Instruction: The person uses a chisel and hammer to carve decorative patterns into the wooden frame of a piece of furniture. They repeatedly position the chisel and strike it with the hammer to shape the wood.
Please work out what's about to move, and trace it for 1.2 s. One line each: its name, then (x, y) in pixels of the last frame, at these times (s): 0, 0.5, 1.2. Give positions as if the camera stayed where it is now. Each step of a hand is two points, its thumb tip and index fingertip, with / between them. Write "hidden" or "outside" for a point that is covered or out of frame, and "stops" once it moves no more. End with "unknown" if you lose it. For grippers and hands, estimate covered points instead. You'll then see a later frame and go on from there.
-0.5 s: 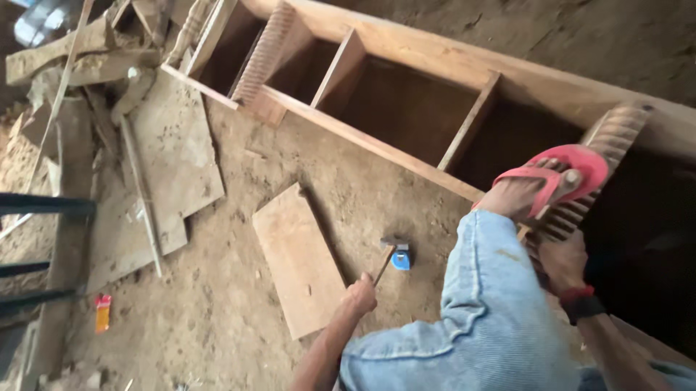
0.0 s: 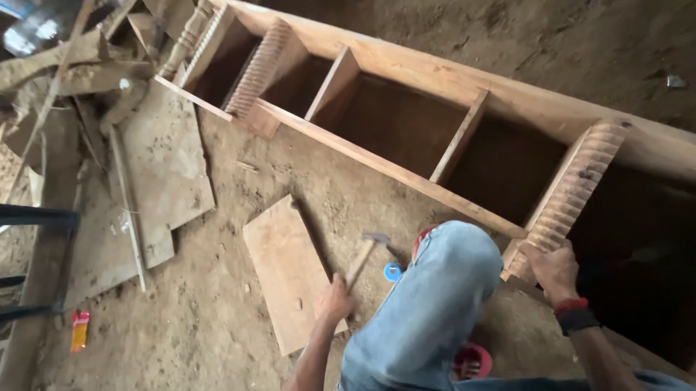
small wooden-handled hammer: (361, 260) (342, 239) (342, 239)
left hand: (351, 296)/(342, 281) (382, 239)/(369, 223) (422, 182)/(428, 187)
right hand: (517, 236)/(549, 231) (518, 245)/(538, 244) (525, 267)/(541, 263)

